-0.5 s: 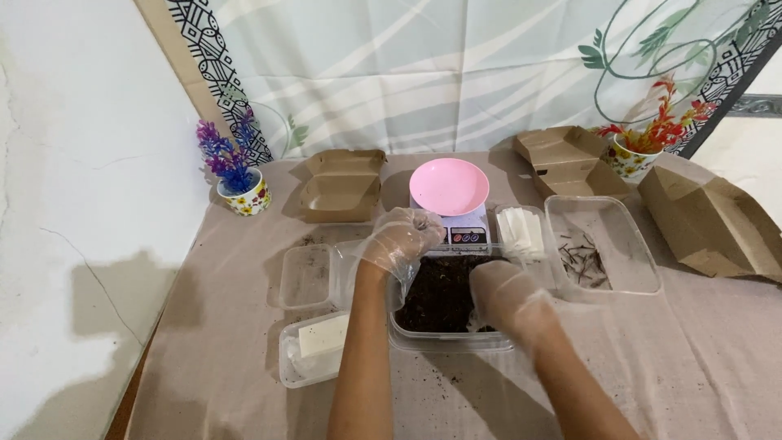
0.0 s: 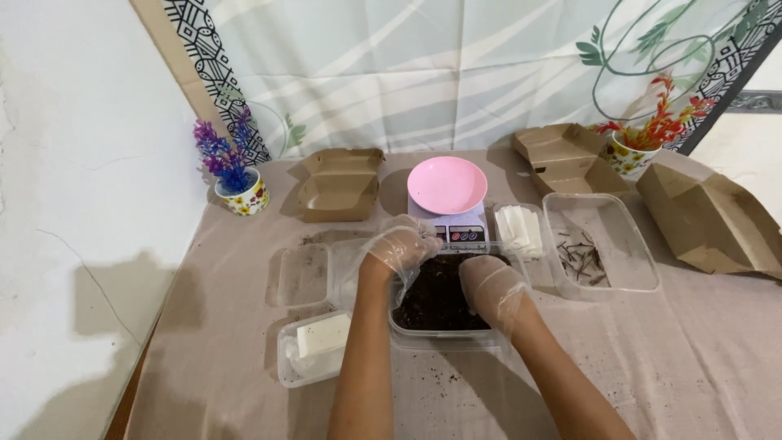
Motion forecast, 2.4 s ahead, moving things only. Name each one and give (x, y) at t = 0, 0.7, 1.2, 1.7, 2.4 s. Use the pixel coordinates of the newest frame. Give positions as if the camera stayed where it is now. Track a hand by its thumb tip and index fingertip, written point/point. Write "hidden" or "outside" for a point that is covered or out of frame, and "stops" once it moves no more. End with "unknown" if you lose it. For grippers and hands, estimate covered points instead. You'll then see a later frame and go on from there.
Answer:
right hand: (479, 300)/(484, 291) (463, 271)/(445, 257) (456, 270)/(452, 269) (450, 287)/(454, 289) (465, 271)/(458, 264)

